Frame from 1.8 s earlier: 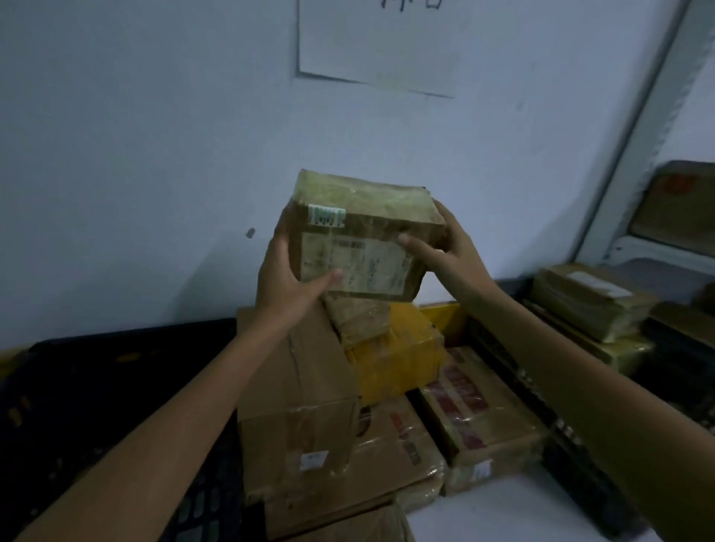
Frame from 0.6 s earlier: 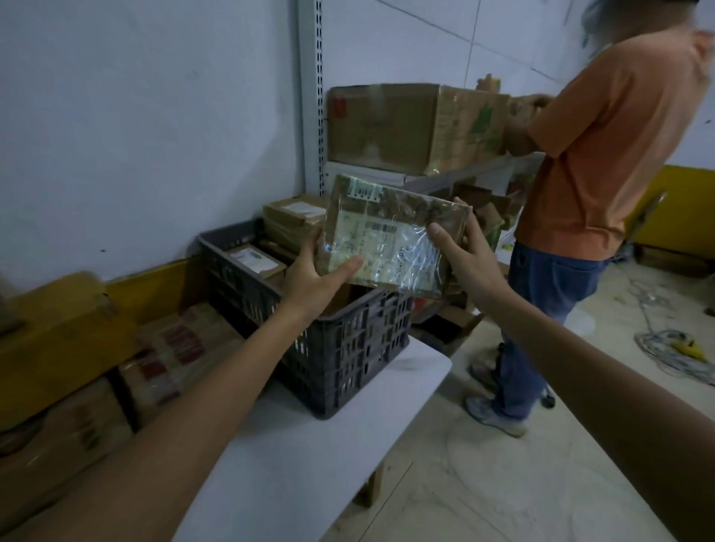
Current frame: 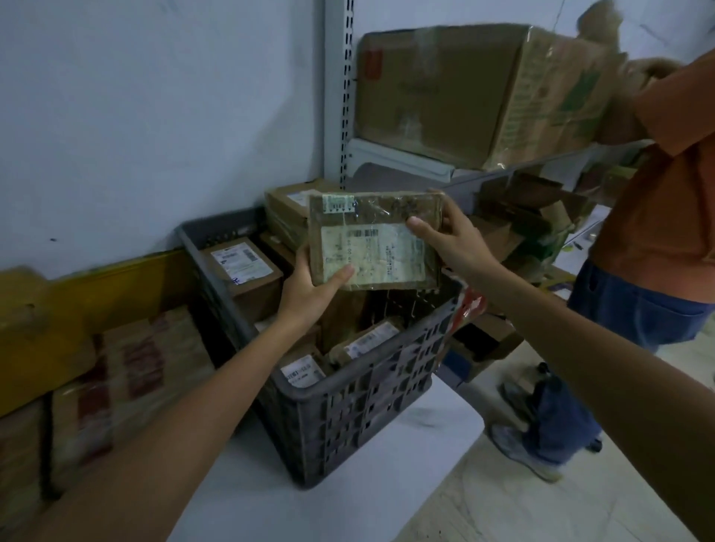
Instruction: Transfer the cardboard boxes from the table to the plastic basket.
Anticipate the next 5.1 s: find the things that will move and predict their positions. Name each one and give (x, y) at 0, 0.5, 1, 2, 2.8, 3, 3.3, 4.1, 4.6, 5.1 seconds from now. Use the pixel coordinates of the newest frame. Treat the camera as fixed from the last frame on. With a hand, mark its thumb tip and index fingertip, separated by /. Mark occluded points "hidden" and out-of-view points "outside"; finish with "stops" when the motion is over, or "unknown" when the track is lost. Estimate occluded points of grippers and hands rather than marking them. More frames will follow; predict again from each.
tape-wrapped cardboard box with large label and small barcode sticker: (375, 240) (356, 295) (359, 316) (372, 328) stops
small taped cardboard box with pale label: outside outside outside outside outside outside outside outside outside (78, 225)
left hand: (353, 265)/(316, 238) (356, 306)/(314, 273) (372, 328)/(333, 301) (267, 286)/(225, 264) outside outside outside outside outside (76, 245)/(9, 204)
right hand: (407, 218)/(420, 193) (383, 269)/(372, 251) (377, 288)/(355, 279) (282, 268)/(253, 212) outside outside outside outside outside (53, 203)/(70, 169)

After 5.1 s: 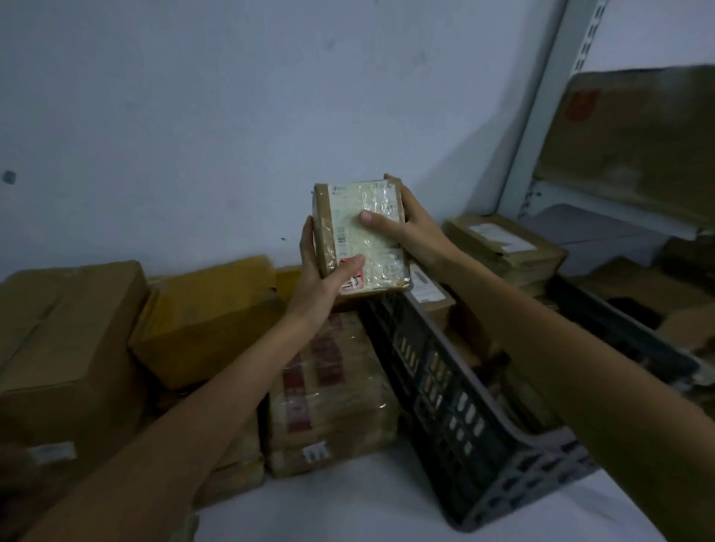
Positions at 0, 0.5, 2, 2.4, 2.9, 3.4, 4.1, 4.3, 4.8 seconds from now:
small taped cardboard box with pale label: (361, 238) (484, 281) (492, 403) stops
yellow cardboard box: (208, 321) (208, 321) (208, 321) (208, 321) (208, 321) (223, 318) (261, 300) (275, 277) (276, 271)
left hand: (366, 256)/(318, 215) (491, 296)/(451, 263) (341, 325)/(322, 309) (6, 509)/outside (103, 465)/(85, 420) (190, 360)/(149, 330) (227, 355)/(170, 306) (241, 314)/(173, 258) (208, 267)/(150, 231)
right hand: (360, 220)/(371, 194) (485, 265)/(486, 244) (410, 276)/(403, 237) (163, 434)/(156, 345) (168, 392)/(184, 312) (251, 317)/(261, 261) (297, 265)/(314, 241) (340, 218)/(346, 211) (310, 246)/(340, 192)

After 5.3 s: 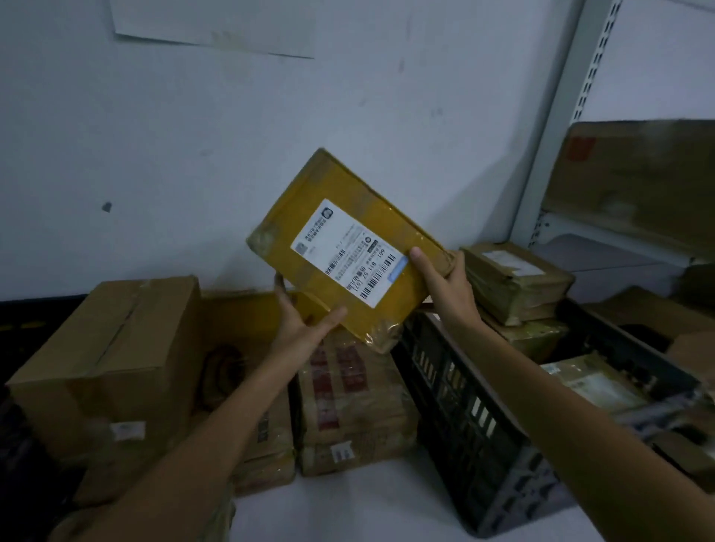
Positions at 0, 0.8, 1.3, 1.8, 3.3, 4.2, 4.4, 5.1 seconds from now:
yellow cardboard box: (350, 249) (506, 209) (511, 233) (528, 230) hidden (521, 230) stops
long cardboard box with orange print and torn labels: hidden hidden hidden hidden outside (168, 479) (218, 425) (430, 254)
left hand: (347, 305)/(283, 266) (534, 242)/(496, 193) (561, 272)/(521, 227) (500, 272)/(470, 235) outside outside (158, 531)/(28, 457) (378, 293)/(310, 266)
right hand: (410, 249)/(427, 253) (582, 201)/(585, 183) (569, 232)/(588, 205) (530, 219)/(542, 183) outside/(196, 524) (272, 377)/(258, 376) (340, 325)/(320, 311) (488, 249)/(485, 205)

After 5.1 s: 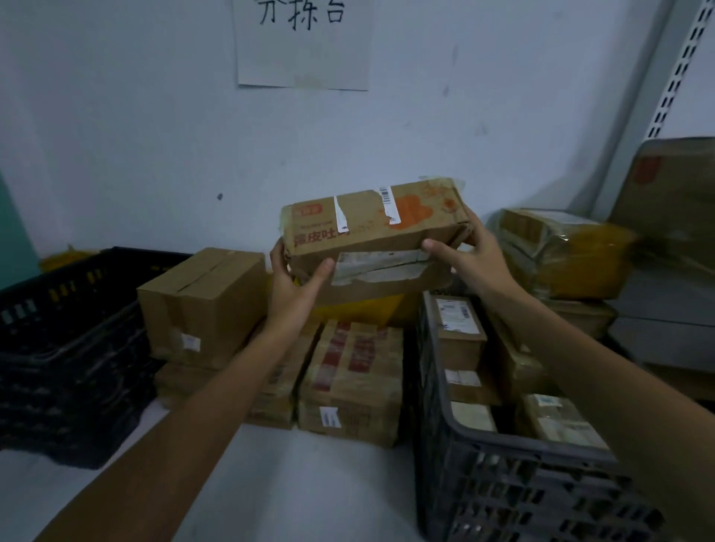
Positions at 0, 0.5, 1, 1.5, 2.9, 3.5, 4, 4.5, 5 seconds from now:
yellow cardboard box: (562, 253) (562, 253) (562, 253) (562, 253) (562, 253) (543, 252) (570, 259) (554, 255) (554, 255)
long cardboard box with orange print and torn labels: (374, 237) (464, 266) (488, 301) (491, 355) (490, 391) stops
left hand: (327, 260)/(289, 235) (433, 280)/(399, 250) (443, 265)/(436, 272) (470, 309)/(466, 295) (489, 381)/(469, 349) (556, 302)/(529, 274) (560, 319)/(530, 288) (501, 315)/(466, 275) (308, 336)/(280, 316)
right hand: (423, 239)/(443, 206) (497, 217)/(508, 204) (481, 250)/(483, 236) (478, 300)/(473, 286) (487, 301)/(479, 277) (568, 264)/(569, 226) (566, 251)/(575, 217) (505, 234)/(518, 195) (330, 281)/(338, 252)

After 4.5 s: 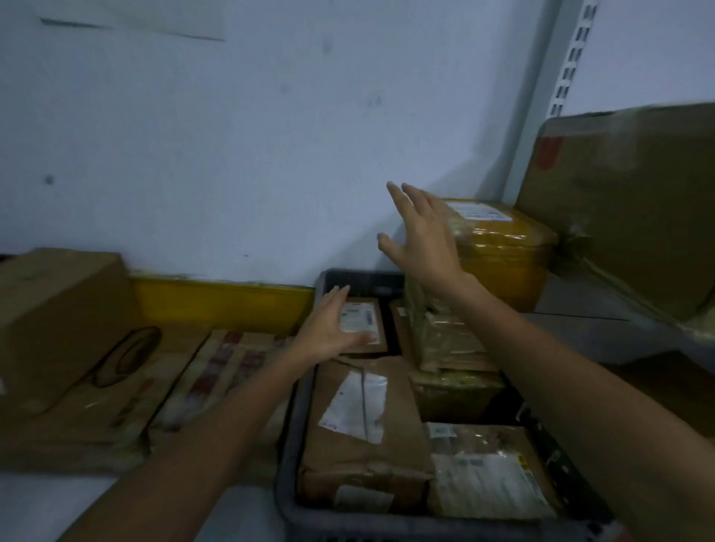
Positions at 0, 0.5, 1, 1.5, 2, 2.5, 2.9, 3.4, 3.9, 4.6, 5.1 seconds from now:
plain brown cardboard box with taped seam: (61, 324) (61, 324) (75, 328) (82, 329) (124, 292) (132, 290) (191, 234) (344, 207) (398, 265) (387, 295) (387, 295)
left hand: (380, 331)/(347, 279) (118, 376)/(90, 348) outside outside outside outside outside/(6, 184) (212, 241)/(222, 210) (326, 277)/(308, 228) (273, 325)/(260, 292) (172, 360)/(163, 337)
right hand: (378, 231)/(393, 181) (161, 296)/(180, 255) outside/(41, 288) (3, 312)/(25, 283) (43, 229)/(61, 215) (22, 185)/(65, 191) (87, 186)/(129, 162) (302, 146)/(345, 126) (410, 209)/(414, 198) (327, 227)/(330, 203) (204, 292)/(223, 259)

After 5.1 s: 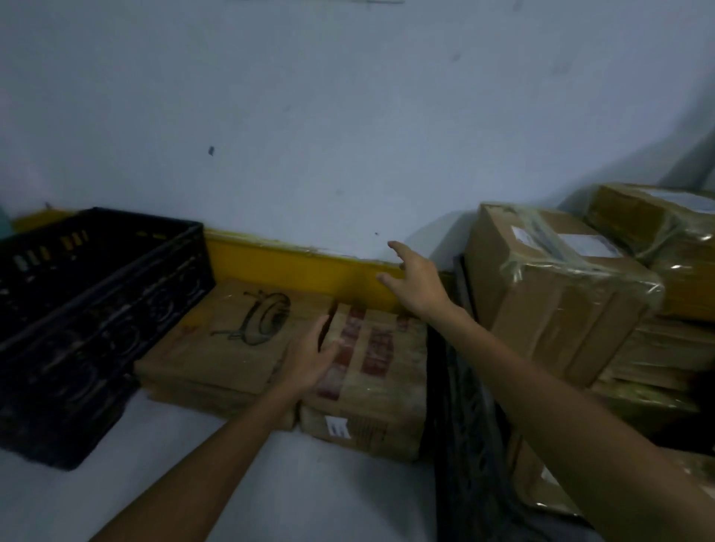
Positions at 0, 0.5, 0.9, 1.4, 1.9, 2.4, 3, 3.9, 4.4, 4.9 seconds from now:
large flat cardboard box with grill drawing: (235, 346) (235, 346) (235, 346) (233, 342) (236, 269) (201, 229) (195, 182) outside outside outside
left hand: (344, 334)/(328, 310) (330, 376)/(320, 353) (293, 365)/(291, 338) (186, 368)/(161, 340) (147, 218)/(154, 219) (119, 203)/(131, 190) (151, 229)/(111, 204) outside outside outside
right hand: (376, 271)/(389, 239) (387, 354)/(405, 353) (335, 342)/(349, 313) (277, 349)/(293, 343) (328, 222)/(324, 248) (256, 195)/(315, 153) (248, 101)/(287, 75) outside/(60, 67) (51, 115)/(65, 126) (61, 179)/(95, 199)

